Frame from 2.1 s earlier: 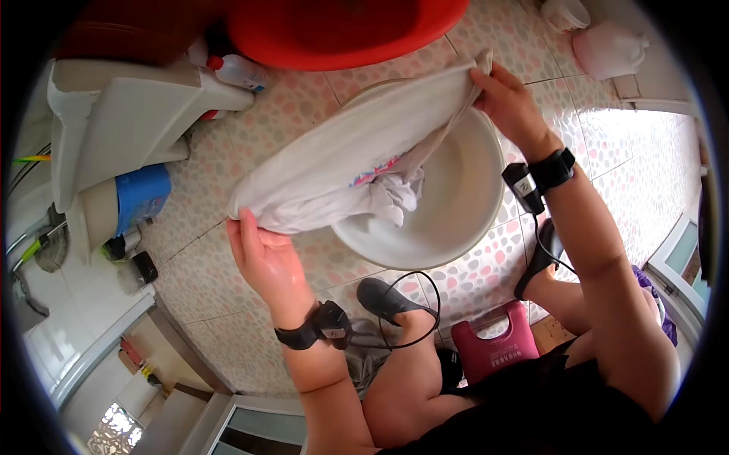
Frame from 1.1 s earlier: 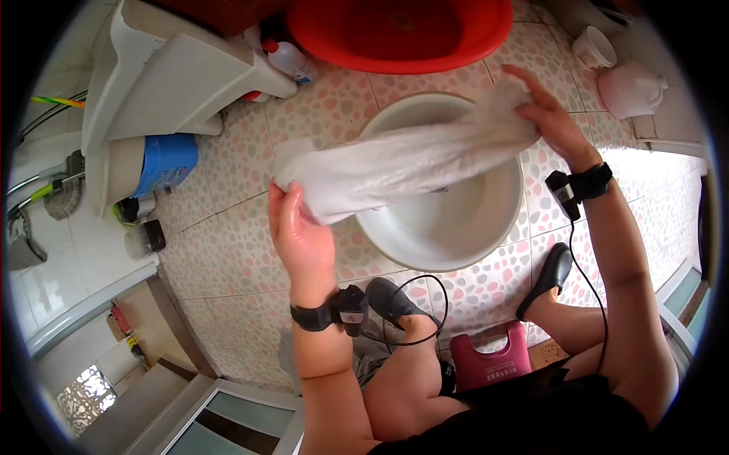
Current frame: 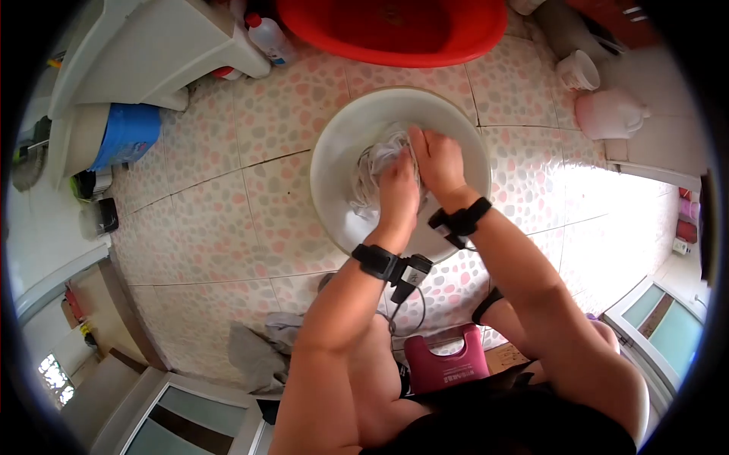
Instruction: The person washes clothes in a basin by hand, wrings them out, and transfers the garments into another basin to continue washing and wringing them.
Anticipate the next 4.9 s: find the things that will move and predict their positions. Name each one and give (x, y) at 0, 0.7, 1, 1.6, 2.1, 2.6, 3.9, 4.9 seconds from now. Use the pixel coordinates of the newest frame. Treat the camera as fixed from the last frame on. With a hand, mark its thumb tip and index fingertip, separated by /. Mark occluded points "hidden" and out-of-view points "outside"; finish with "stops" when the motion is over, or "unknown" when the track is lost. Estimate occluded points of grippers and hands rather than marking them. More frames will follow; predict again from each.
white T-shirt with pink and blue print: (379, 168) (393, 151) (377, 164) (384, 177) (376, 180) (369, 167) (380, 136) (406, 209)
left hand: (395, 145)/(414, 149) (383, 150)/(401, 152) (381, 146)/(399, 155) (337, 150)/(354, 142) (323, 154)/(339, 139) (297, 152)/(298, 132) (240, 161)/(225, 140) (398, 140)/(406, 106)
right hand: (402, 142)/(411, 157) (388, 154)/(397, 164) (388, 148)/(403, 156) (416, 138)/(396, 153) (418, 168)/(403, 167) (460, 158)/(453, 141) (537, 98)/(511, 83) (434, 177)/(433, 173)

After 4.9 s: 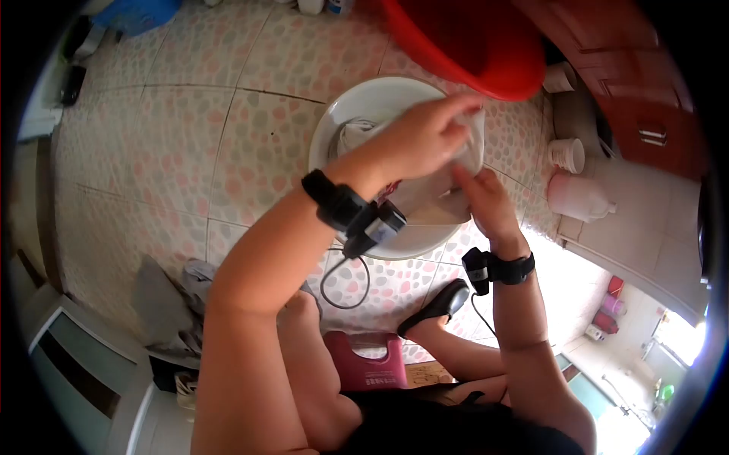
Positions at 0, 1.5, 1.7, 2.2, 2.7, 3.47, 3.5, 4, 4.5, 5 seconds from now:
white T-shirt with pink and blue print: (421, 191) (402, 168) (387, 160) (396, 133) (416, 145) (417, 149) (418, 147) (445, 135) (394, 149) (388, 153)
left hand: (463, 124)/(481, 103) (377, 154)/(370, 150) (351, 113)/(347, 114) (409, 41)/(387, 42) outside/(448, 3) (467, 1)/(445, 3) outside/(449, 7) outside/(447, 8) (355, 14)/(347, 25) (320, 13)/(320, 21)
right hand: (454, 174)/(447, 172) (433, 203)/(443, 199) (417, 216)/(429, 210) (416, 217)/(404, 227) (376, 264)/(391, 244) (382, 266)/(388, 263) (383, 265)/(389, 262) (432, 227)/(446, 217) (394, 256)/(402, 249) (392, 269)/(390, 252)

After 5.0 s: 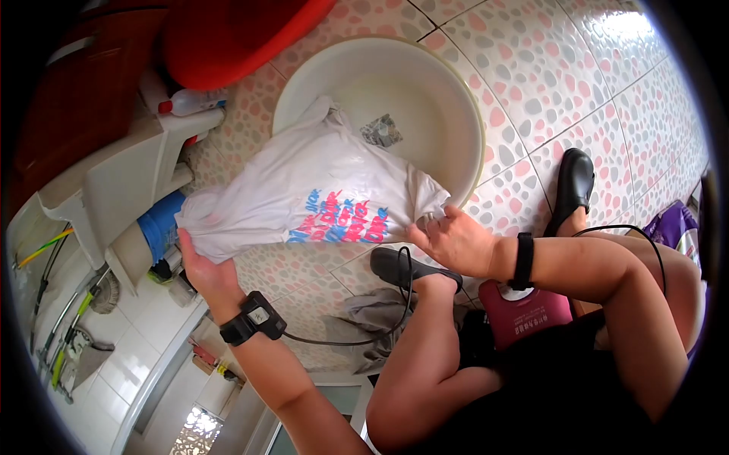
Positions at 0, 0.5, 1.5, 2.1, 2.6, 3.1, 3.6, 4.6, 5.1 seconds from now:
white T-shirt with pink and blue print: (313, 188) (303, 201) (243, 207) (276, 182) (357, 170) (323, 207) (307, 228) (193, 415) hidden
white plastic basin: (380, 134) (380, 134) (380, 134) (380, 134) (377, 138) (350, 199) (325, 225) (324, 238) (324, 238)
large red plastic basin: (245, 32) (245, 32) (245, 32) (245, 32) (245, 32) (241, 9) (324, 22) (447, 73) (447, 73)
left hand: (180, 226)/(192, 203) (168, 230)/(173, 207) (164, 244)/(178, 202) (241, 242)/(212, 202) (391, 213)/(377, 210) (316, 232)/(306, 235) (287, 252)/(286, 250) (165, 418)/(164, 401) unknown
right hand: (437, 241)/(425, 226) (444, 250)/(432, 241) (322, 150)/(263, 112) (335, 92)/(332, 73) (416, 29)/(416, 7) outside (481, 9)/(473, 25) (245, 377)/(198, 344) unknown

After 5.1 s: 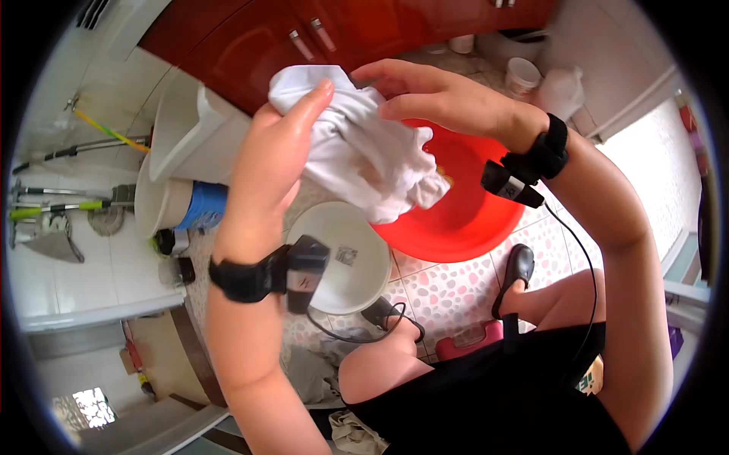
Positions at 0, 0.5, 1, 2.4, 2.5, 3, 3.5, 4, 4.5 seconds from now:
white T-shirt with pink and blue print: (359, 146) (429, 164) (430, 152) (438, 116) (443, 121) (464, 142) (498, 161) (474, 155) (440, 164)
left hand: (326, 78)/(340, 83) (425, 119)/(425, 113) (362, 163)/(355, 155) (238, 95)/(270, 79) (250, 105)/(283, 87) (362, 52)/(365, 48) (423, 58)/(423, 71) (450, 110)/(446, 122) (435, 77)/(432, 73)
right hand: (389, 109)/(365, 80) (445, 136)/(439, 128) (475, 95)/(463, 87) outside outside (468, 9)/(460, 11) (483, 136)/(497, 112) (452, 153)/(438, 144) (387, 244)/(379, 235)

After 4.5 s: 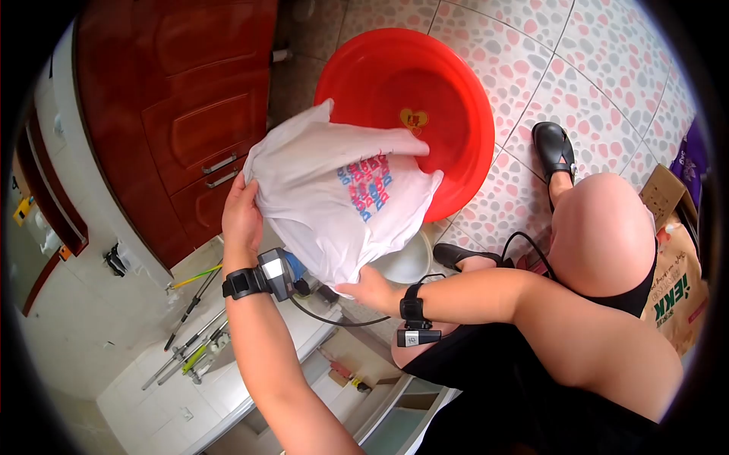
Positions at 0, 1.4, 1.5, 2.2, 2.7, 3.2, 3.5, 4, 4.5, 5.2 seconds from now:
white T-shirt with pink and blue print: (336, 193) (320, 202) (329, 202) (333, 187) (335, 182) (341, 178) (341, 165) (349, 145) (348, 160) (327, 166)
left hand: (253, 177)/(256, 159) (215, 188)/(222, 169) (227, 185)/(229, 161) (235, 172)/(231, 142) (237, 193)/(241, 157) (257, 174)/(256, 131) (250, 163)/(244, 121) (259, 160)/(252, 127) (265, 167)/(259, 133) (267, 208)/(258, 177)
right hand: (339, 284)/(345, 268) (326, 312)/(335, 301) (328, 312)/(334, 302) (339, 291)/(326, 280) (341, 292)/(326, 276) (340, 287)/(330, 277) (340, 269)/(334, 259) (357, 228)/(360, 237) (355, 233)/(360, 240) (355, 183)/(343, 172)

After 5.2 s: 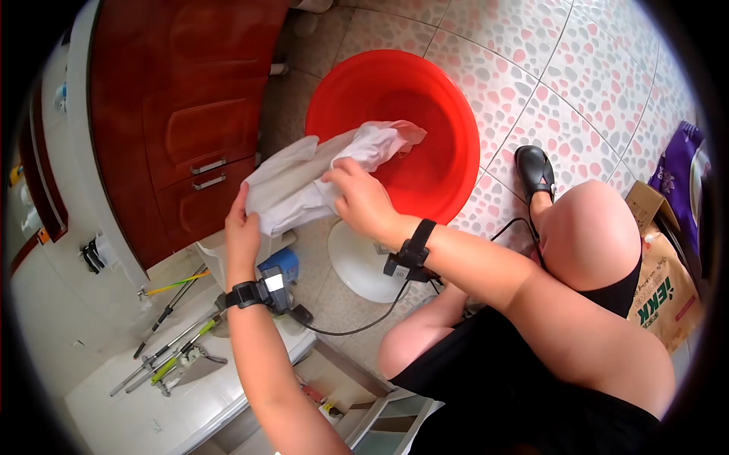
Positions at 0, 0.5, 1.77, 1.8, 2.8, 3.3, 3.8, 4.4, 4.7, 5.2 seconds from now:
white T-shirt with pink and blue print: (319, 173) (347, 194) (347, 226) (344, 228) (277, 198) (261, 237) (258, 252) (271, 252) (271, 248) (276, 238)
left hand: (254, 212)/(248, 180) (307, 225)/(302, 193) (315, 241)/(317, 195) (313, 240)/(318, 196) (233, 242)/(230, 232) (230, 277)/(211, 261) (231, 317)/(201, 279) (230, 325)/(220, 289) (239, 329)/(235, 296) (247, 321)/(219, 292)
right hand: (345, 190)/(335, 178) (341, 235)/(323, 213) (336, 186)/(311, 178) (334, 189)/(306, 180) (256, 103)/(248, 109) (214, 123)/(217, 127) (198, 138)/(199, 144) (206, 130)/(214, 132) (194, 137)/(200, 132) (179, 149)/(185, 141)

